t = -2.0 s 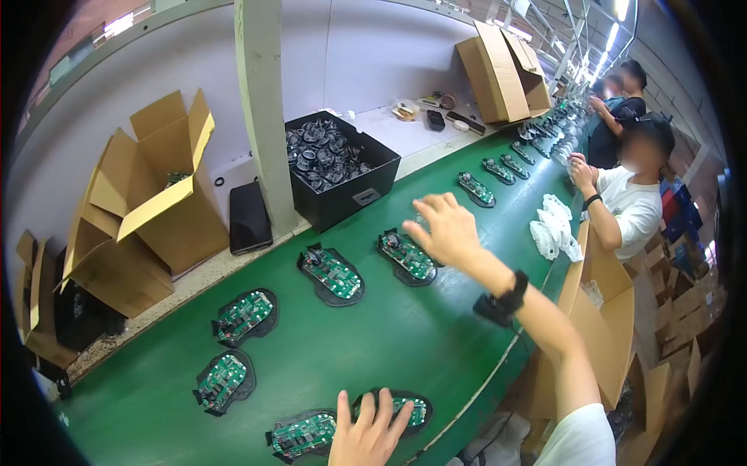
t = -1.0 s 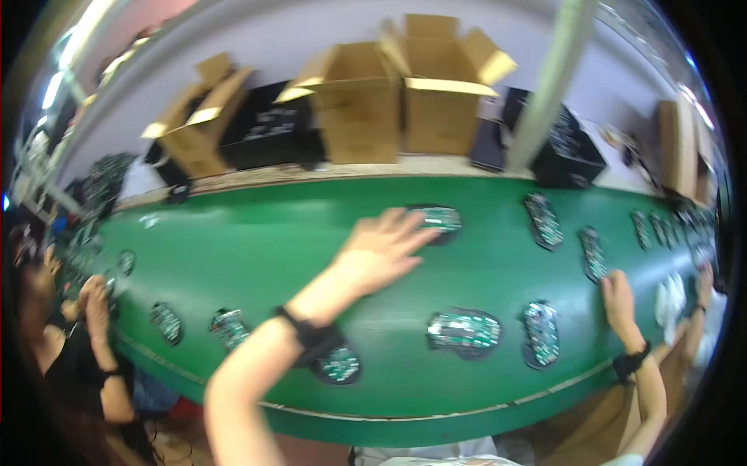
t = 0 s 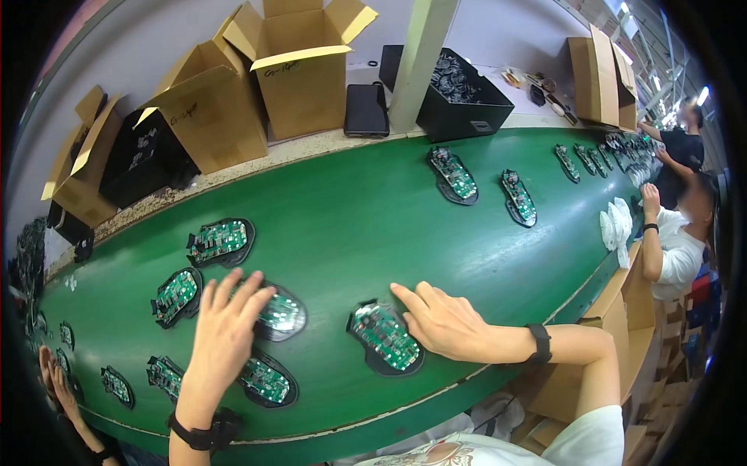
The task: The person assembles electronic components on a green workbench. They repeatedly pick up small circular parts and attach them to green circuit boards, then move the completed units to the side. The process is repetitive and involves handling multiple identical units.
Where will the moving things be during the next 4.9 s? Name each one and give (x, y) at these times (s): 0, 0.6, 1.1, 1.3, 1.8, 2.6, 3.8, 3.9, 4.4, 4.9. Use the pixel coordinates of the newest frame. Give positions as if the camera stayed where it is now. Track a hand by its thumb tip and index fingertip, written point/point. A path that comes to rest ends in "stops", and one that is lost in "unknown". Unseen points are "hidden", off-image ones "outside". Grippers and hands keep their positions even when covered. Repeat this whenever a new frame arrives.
mouse base with green circuit board: (385, 338) (407, 356) (412, 364) (415, 363) (409, 360) (413, 360) (405, 360) (391, 357) (381, 368) (378, 365)
small spoked scroll wheel: hidden (417, 292) (384, 332) (384, 335) (387, 338) (388, 331) (382, 332) (369, 340) (356, 356) (356, 359)
left hand: (241, 323)/(265, 289) (387, 396)/(411, 351) (390, 394)/(408, 359) (392, 397)/(411, 357) (383, 392)/(402, 362) (381, 390)/(401, 359) (377, 390)/(404, 363) (360, 395)/(389, 361) (341, 404)/(385, 371) (338, 403)/(384, 369)
right hand: (407, 319)/(396, 285) (421, 314)/(410, 279) (417, 346)/(390, 334) (420, 347)/(389, 333) (419, 354)/(396, 335) (412, 351)/(398, 329) (425, 348)/(399, 325) (438, 352)/(420, 333) (413, 383)/(411, 374) (411, 380)/(414, 378)

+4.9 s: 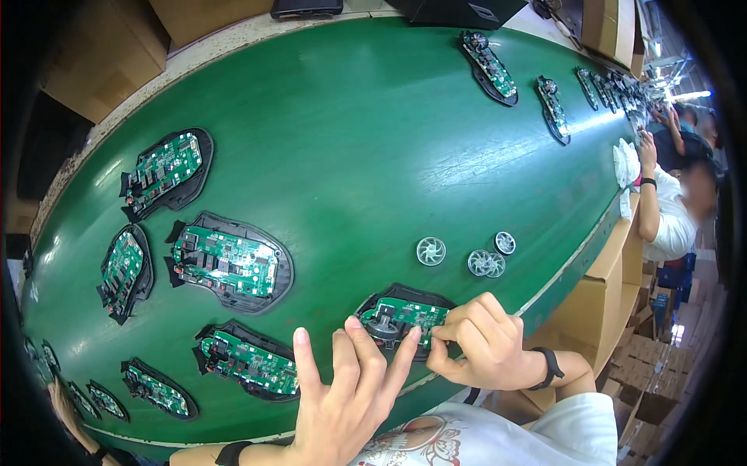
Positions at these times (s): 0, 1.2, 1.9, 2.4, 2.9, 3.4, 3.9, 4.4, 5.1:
mouse base with green circuit board: (405, 323) (398, 325) (361, 118) (381, 99) stops
mouse base with green circuit board: (247, 360) (247, 360) (247, 360) (247, 360) (285, 340) (345, 336) (348, 348) (350, 345) (341, 350)
mouse base with green circuit board: (489, 68) (489, 68) (489, 68) (504, 102) (523, 109) stops
mouse base with green circuit board: (553, 111) (553, 111) (553, 111) (553, 111) (561, 91) (546, 83) stops
small spoked scroll wheel: (384, 327) (378, 324) (371, 159) (365, 67) stops
small spoked scroll wheel: (431, 250) (431, 250) (547, 144) (513, 122) (566, 108) (406, 325) (318, 338) (323, 331) (314, 344)
left hand: (359, 378)/(415, 328) (364, 365)/(401, 327) (328, 111)/(354, 98) (281, 212)/(319, 166) (319, 400)/(315, 354) (331, 392)/(381, 365) (324, 382)/(348, 342) (321, 379)/(347, 340) (313, 387)/(338, 352)
right hand: (440, 333)/(448, 334) (445, 335)/(429, 305) (536, 155)/(540, 136) (505, 131)/(508, 116) (561, 109)/(563, 104) (414, 325)/(398, 291) (347, 344)/(336, 319) (361, 340)/(330, 308) (380, 344)/(350, 320)

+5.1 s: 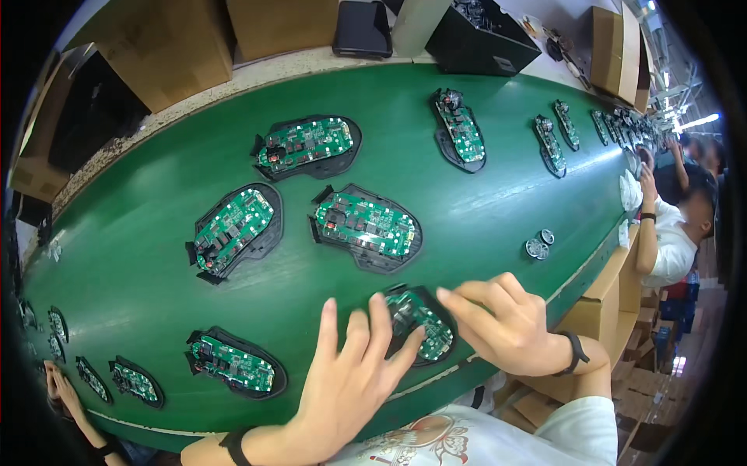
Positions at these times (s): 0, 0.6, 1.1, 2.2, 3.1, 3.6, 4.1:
mouse base with green circuit board: (366, 226) (366, 226) (366, 226) (324, 260) (286, 300) (237, 283) (231, 277)
mouse base with green circuit board: (307, 146) (307, 146) (307, 146) (307, 146) (307, 146) (251, 166) (235, 181)
mouse base with green circuit board: (236, 231) (236, 231) (236, 231) (236, 231) (236, 231) (178, 230) (162, 214)
mouse base with green circuit board: (418, 325) (399, 345) (401, 344) (416, 349) (414, 168) (427, 144) (427, 144)
small spoked scroll wheel: (400, 318) (379, 346) (381, 346) (396, 351) (401, 148) (411, 118) (411, 118)
left hand: (383, 364)/(415, 327) (361, 389)/(413, 348) (364, 384)/(410, 346) (336, 319)/(358, 270) (298, 351)/(309, 310) (254, 330)/(247, 287) (239, 329)/(236, 283)
right hand: (451, 317)/(438, 293) (432, 358)/(435, 350) (433, 356)/(428, 352) (449, 362)/(447, 350) (418, 227)/(418, 182) (282, 215)/(259, 183) (527, 221)/(543, 198)

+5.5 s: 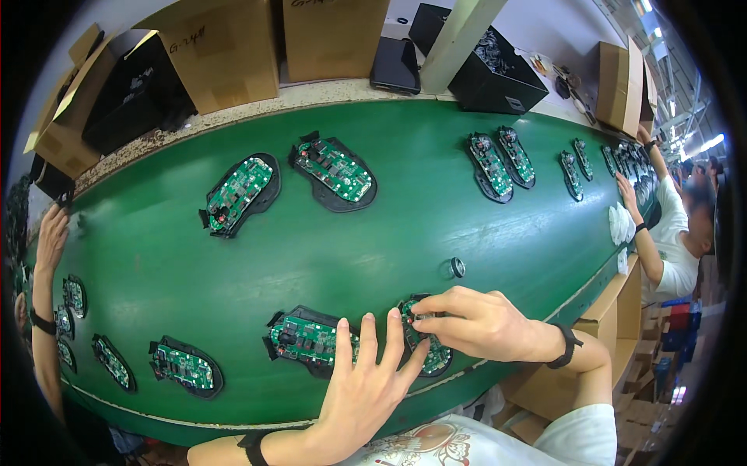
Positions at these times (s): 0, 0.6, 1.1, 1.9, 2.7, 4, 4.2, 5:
mouse base with green circuit board: (426, 338) (426, 340) (425, 335) (415, 336) (411, 336) (383, 244) (427, 189) (431, 171)
mouse base with green circuit board: (310, 339) (310, 339) (310, 339) (310, 339) (310, 339) (284, 338) (275, 337) (335, 349)
small spoked scroll wheel: (418, 318) (409, 309) (417, 306) (395, 331) (396, 331) (367, 229) (415, 167) (422, 146)
small spoked scroll wheel: (563, 258) (563, 258) (563, 258) (563, 258) (563, 258) hidden hidden (410, 289)
left hand: (396, 372)/(418, 337) (394, 370)/(419, 336) (393, 370)/(419, 336) (366, 375)/(416, 343) (370, 374)/(420, 344) (293, 378)/(310, 332) (283, 377)/(304, 333) (313, 387)/(344, 352)
right hand: (441, 334)/(419, 321) (436, 331)/(412, 306) (438, 330)/(420, 299) (445, 361)/(446, 348) (431, 360)/(442, 359) (409, 295)/(401, 261) (435, 230)/(432, 201) (398, 306)/(397, 273)

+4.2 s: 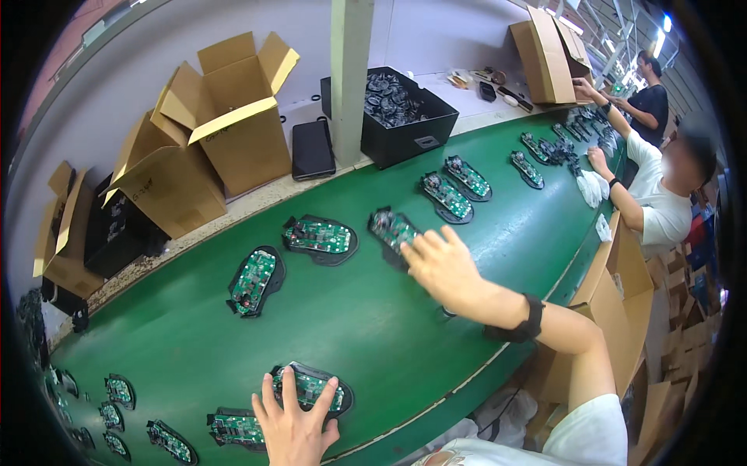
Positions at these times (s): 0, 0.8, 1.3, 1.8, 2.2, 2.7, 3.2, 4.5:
mouse base with green circuit board: (397, 236) (398, 220) stops
mouse base with green circuit board: (310, 390) (357, 386) (348, 392) (343, 390) (348, 388) (350, 389) (336, 387) (341, 389)
small spoked scroll wheel: (382, 223) (384, 202) stops
small spoked scroll wheel: hidden (401, 324) (352, 379) (331, 376) (333, 373) (329, 377) (323, 391) (322, 390)
left hand: (327, 422)/(332, 380) (354, 424)/(370, 387) (353, 424)/(363, 393) (348, 423)/(359, 391) (351, 420)/(363, 389) (350, 417)/(362, 388) (325, 428)/(356, 394) (333, 431)/(355, 398)
right hand: (415, 267)/(404, 245) (403, 337)/(394, 312) (370, 389)/(347, 361) (365, 390)/(339, 365) (374, 387)/(343, 364) (372, 385)/(344, 362) (383, 406)/(378, 398) (384, 417)/(371, 403)

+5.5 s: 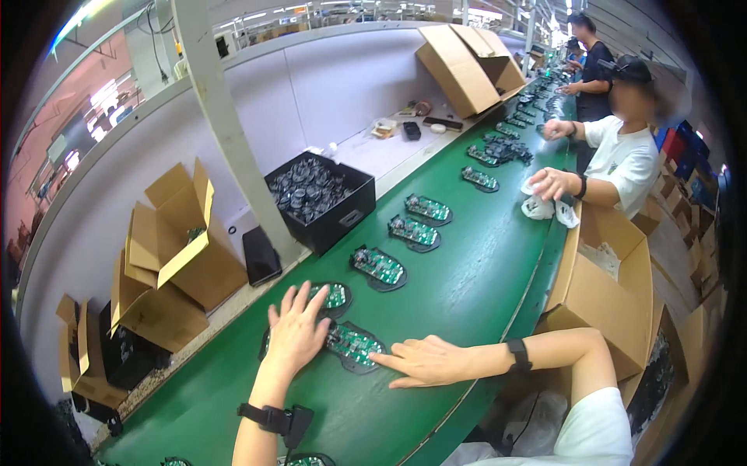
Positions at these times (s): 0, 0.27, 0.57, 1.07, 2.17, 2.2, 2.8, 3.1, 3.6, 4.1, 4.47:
mouse base with green circuit board: (326, 299) (287, 327) (289, 380) (367, 424) (376, 421) (376, 421) (377, 418) (380, 416) (377, 415) (380, 416) (383, 418)
mouse base with green circuit board: (354, 346) (359, 337) (334, 301) (328, 296) stops
small spoked scroll wheel: (334, 338) (334, 335) (315, 293) (309, 288) stops
small spoked scroll wheel: hidden hidden hidden (369, 389) (355, 411) stops
left hand: (327, 324)/(324, 290) (277, 354)/(281, 326) (269, 400)/(280, 377) (361, 436)/(372, 416) (378, 448)/(378, 420) (378, 448)/(378, 420) (375, 448)/(380, 416) (374, 449)/(384, 416) (370, 447)/(379, 414) (371, 450)/(383, 419) (370, 449)/(384, 419)
right hand: (393, 383)/(372, 357) (399, 349)/(378, 335) (358, 327)/(358, 310) (381, 394)/(359, 380) (382, 416)/(366, 414) (382, 416)/(366, 415) (380, 411)/(357, 402) (382, 411)/(357, 402) (374, 408)/(359, 399) (390, 414)/(359, 400) (385, 412)/(373, 404)

